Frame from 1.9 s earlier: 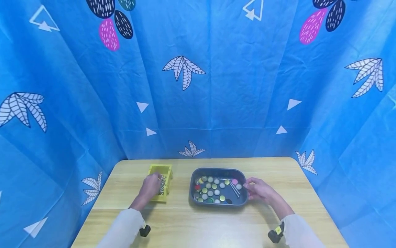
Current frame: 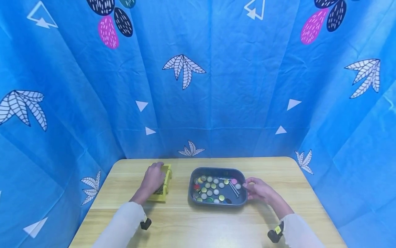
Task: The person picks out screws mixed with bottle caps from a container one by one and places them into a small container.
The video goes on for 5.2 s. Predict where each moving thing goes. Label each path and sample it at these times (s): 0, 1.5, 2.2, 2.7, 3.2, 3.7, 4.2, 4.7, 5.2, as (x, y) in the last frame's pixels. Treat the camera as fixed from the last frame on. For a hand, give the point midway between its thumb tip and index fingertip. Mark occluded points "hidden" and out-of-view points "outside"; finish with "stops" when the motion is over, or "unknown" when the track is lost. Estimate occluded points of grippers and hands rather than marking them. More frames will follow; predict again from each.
left hand: (160, 167) (213, 179) (228, 189) (235, 195) (235, 195) (234, 196) (234, 196) (233, 192) (227, 191)

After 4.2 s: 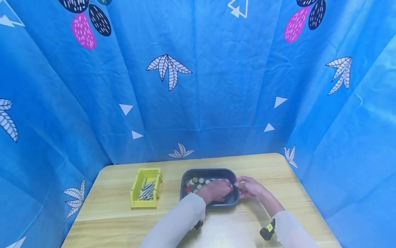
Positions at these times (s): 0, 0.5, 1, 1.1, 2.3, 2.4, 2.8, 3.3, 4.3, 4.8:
left hand: (226, 196) (225, 192) (219, 192) (216, 189) (175, 182) (171, 182) (157, 180) (149, 179) (149, 187) (150, 187)

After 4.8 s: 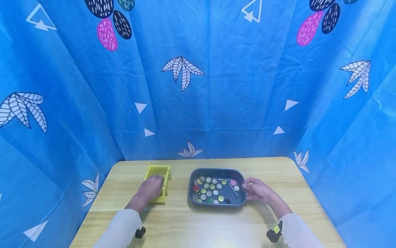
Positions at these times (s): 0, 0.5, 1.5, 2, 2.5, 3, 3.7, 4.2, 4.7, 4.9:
left hand: (159, 183) (159, 176) (190, 171) (207, 175) (221, 183) (229, 188) (235, 193) stops

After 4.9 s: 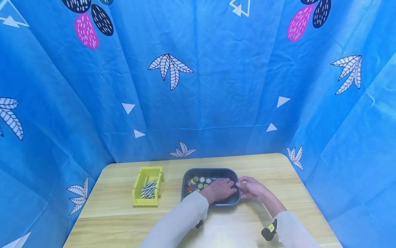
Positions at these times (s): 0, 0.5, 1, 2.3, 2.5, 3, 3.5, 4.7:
left hand: (230, 193) (228, 192) (224, 191) (196, 183) (188, 182) (173, 179) (157, 181) (151, 186)

